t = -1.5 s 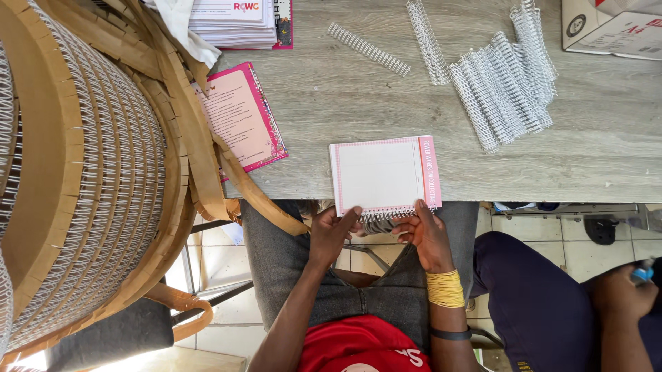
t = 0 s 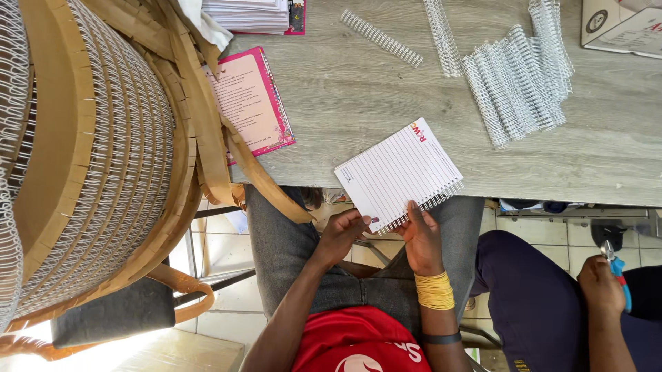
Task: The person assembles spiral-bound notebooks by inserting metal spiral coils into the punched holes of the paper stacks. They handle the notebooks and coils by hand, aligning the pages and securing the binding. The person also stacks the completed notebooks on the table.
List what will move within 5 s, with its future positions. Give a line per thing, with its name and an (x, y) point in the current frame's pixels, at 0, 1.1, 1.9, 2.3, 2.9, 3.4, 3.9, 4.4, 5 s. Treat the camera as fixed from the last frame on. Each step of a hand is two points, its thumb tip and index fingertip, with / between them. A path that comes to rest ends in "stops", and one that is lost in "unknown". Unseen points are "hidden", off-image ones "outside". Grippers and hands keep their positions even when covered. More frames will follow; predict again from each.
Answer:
pink-bordered page block with spiral wire: (398, 176) (405, 141) (413, 137) stops
colorful Girl Power front cover: (248, 105) (248, 105) (265, 113) (300, 158) (320, 177) (338, 195) (372, 189) (409, 109) (494, 125)
pink and cream back cover with quote: hidden hidden hidden hidden (357, 182) (388, 206) (511, 242) (460, 130) (517, 136)
left hand: (371, 223)/(375, 229) (298, 156)/(291, 140) (289, 162)/(249, 127) (310, 219)/(298, 181) (318, 227)/(311, 203) (327, 224)/(349, 215) (331, 220)/(344, 206) (392, 149)/(406, 128) (371, 166)/(353, 150)
right hand: (415, 209)/(406, 217) (407, 198)/(404, 177) (377, 219)/(366, 210) (355, 231)/(345, 216) (372, 227)/(371, 199) (417, 221)/(414, 207) (484, 229)/(474, 225) (467, 147)/(484, 115) (484, 160)/(498, 158)

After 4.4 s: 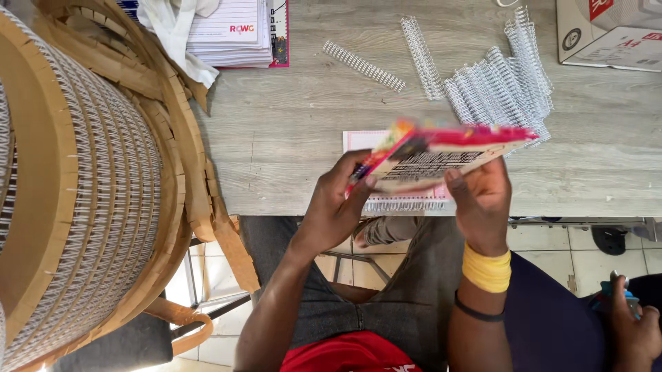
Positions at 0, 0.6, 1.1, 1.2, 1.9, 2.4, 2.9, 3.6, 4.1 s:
pink-bordered page block with spiral wire: (396, 176) (396, 176) (394, 185) (392, 187) (336, 202) (338, 199) (336, 197) (356, 207) (364, 220)
colorful Girl Power front cover: (388, 143) (474, 153) (543, 162) (544, 165) hidden hidden hidden hidden hidden
pink and cream back cover with quote: (440, 160) (501, 157) (546, 191) (547, 194) (445, 198) (433, 209) (419, 212) (416, 214) (343, 181)
left hand: (374, 183)/(386, 162) (358, 194)/(339, 179) (376, 244)/(382, 248) (377, 228)/(387, 236) (362, 250)/(365, 251) (371, 245)/(369, 245) (371, 244)/(370, 243) (368, 261)/(372, 237) (359, 275)/(347, 244)
right hand: (449, 175)/(464, 142) (470, 182)/(485, 178) (505, 216)/(528, 188) (507, 221)/(535, 188) (459, 230)/(462, 215) (442, 238)/(445, 227) (430, 232)/(432, 232) (421, 246)/(414, 230) (383, 253)/(380, 248)

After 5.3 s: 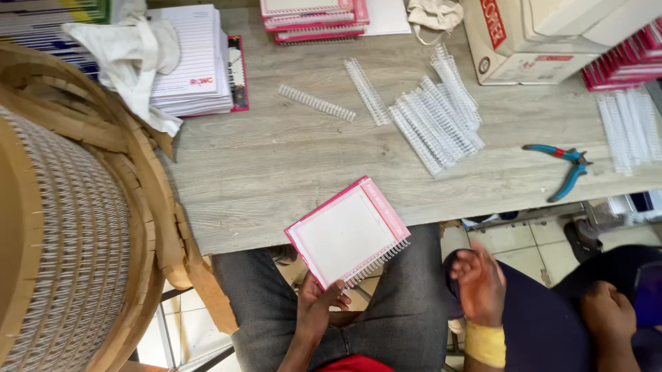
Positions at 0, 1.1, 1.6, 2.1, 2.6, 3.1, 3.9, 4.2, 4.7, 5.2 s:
pink-bordered page block with spiral wire: (349, 234) (342, 236) (340, 258) (330, 301) (327, 23) (305, 10) (305, 10) (308, 12) outside outside
pink and cream back cover with quote: (298, 238) (331, 203) (335, 216) hidden hidden hidden hidden hidden hidden hidden
left hand: (343, 287)/(336, 276) (320, 287)/(316, 265) (301, 294)/(299, 268) (283, 254)/(288, 234) (287, 249)/(278, 226) (292, 249)/(288, 229) (298, 52)/(234, 33) (295, 19)/outside (300, 26)/outside (408, 189)/(391, 181)
right hand: (487, 259)/(480, 243) (389, 265)/(390, 270) (437, 269)/(389, 259) (366, 304)/(352, 295) (352, 52)/(350, 55) (389, 266)/(372, 263) (370, 202)/(366, 200) (370, 204)/(364, 200) (369, 202)/(364, 202) (388, 216)/(393, 210)

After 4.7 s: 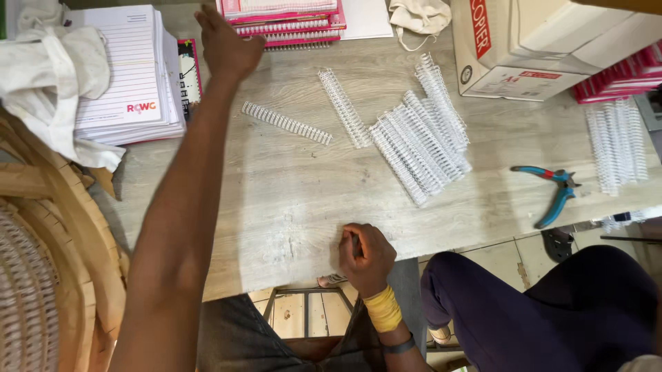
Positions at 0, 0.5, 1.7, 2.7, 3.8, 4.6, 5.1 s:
thin stack of unbound pink notebooks: hidden (417, 234) (151, 340) (175, 326) stops
stack of unbound pink notebooks: hidden hidden hidden hidden hidden (444, 199) (143, 241)
left hand: (268, 30)/outside (394, 234)/(374, 216) (160, 273)/(132, 257) (151, 292)/(142, 280) (189, 321)/(161, 310) (428, 225)/(406, 209) (116, 258)/(117, 228)
right hand: (351, 236)/(345, 236) (371, 251)/(376, 242) (381, 243)/(372, 232) (428, 234)/(416, 215) (259, 314)/(269, 259) (463, 261)/(471, 257) (391, 277)/(382, 272)

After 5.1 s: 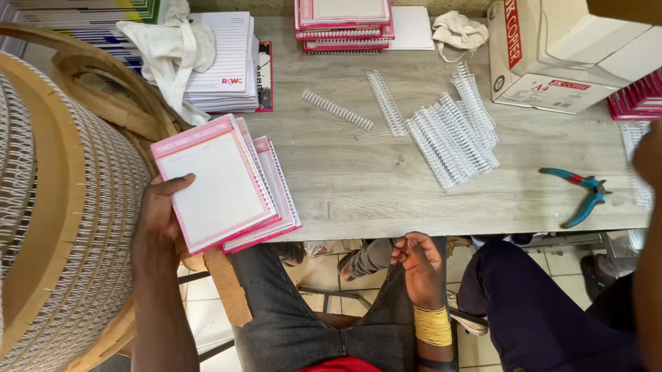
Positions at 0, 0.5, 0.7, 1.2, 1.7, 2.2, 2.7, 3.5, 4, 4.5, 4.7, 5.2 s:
stack of unbound pink notebooks: (215, 184) (242, 193) (243, 192) (241, 191) (241, 191) (241, 191) (241, 191) (241, 191) (241, 191) (241, 191) hidden hidden
uneven pink notebook stack with yellow-striped edge: hidden hidden hidden hidden hidden hidden outside (393, 211) (380, 236) (322, 211) (251, 184) (239, 182)
left hand: (199, 186)/(200, 167) (223, 190)/(217, 174) (223, 193)/(182, 172) (356, 211)/(342, 176) (294, 211)/(288, 198) (419, 215)/(418, 200) (516, 225)/(496, 194) (390, 248)/(380, 235) (350, 278)/(354, 264) (296, 269)/(277, 239) (235, 237)/(222, 224) (217, 231)/(239, 270)
right hand: (415, 249)/(407, 245) (422, 254)/(414, 250) (470, 236)/(465, 230) (507, 221)/(502, 214) (437, 202)/(448, 181) (451, 212)/(447, 194) (568, 226)/(556, 201) (448, 223)/(411, 215) (415, 254)/(413, 230) (366, 236)/(364, 199) (294, 190)/(295, 156) (277, 186)/(283, 163)

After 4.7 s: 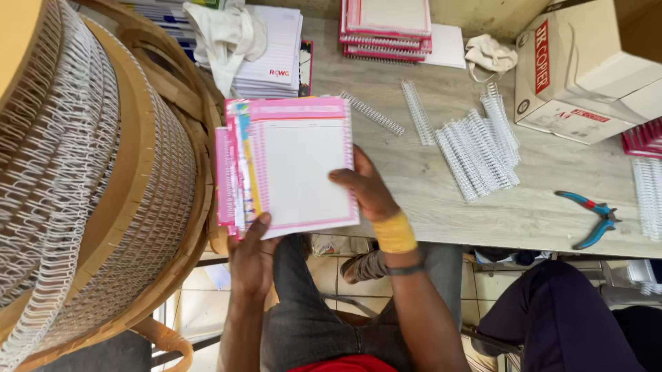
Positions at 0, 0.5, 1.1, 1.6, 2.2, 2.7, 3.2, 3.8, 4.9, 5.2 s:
uneven pink notebook stack with yellow-striped edge: (292, 167) (272, 166) stops
pink notebook stack with yellow and blue cover: hidden hidden hidden hidden hidden hidden outside outside (520, 193) (358, 153)
left hand: (270, 217)/(254, 205) (248, 211)/(264, 252) (227, 260)/(251, 292) (280, 259)/(293, 284) (349, 251)/(356, 267) (410, 232)/(400, 208) (410, 232)/(400, 208) (478, 271)/(466, 248) (506, 247)/(478, 209) (354, 215)/(331, 173)
right hand: (328, 179)/(330, 147) (306, 176)/(311, 155) (523, 237)/(510, 223) (518, 248)/(515, 244) (543, 255)/(539, 251) (473, 202)/(473, 182) (572, 238)/(561, 217) outside (546, 254)/(557, 228) (599, 234)/(566, 192)

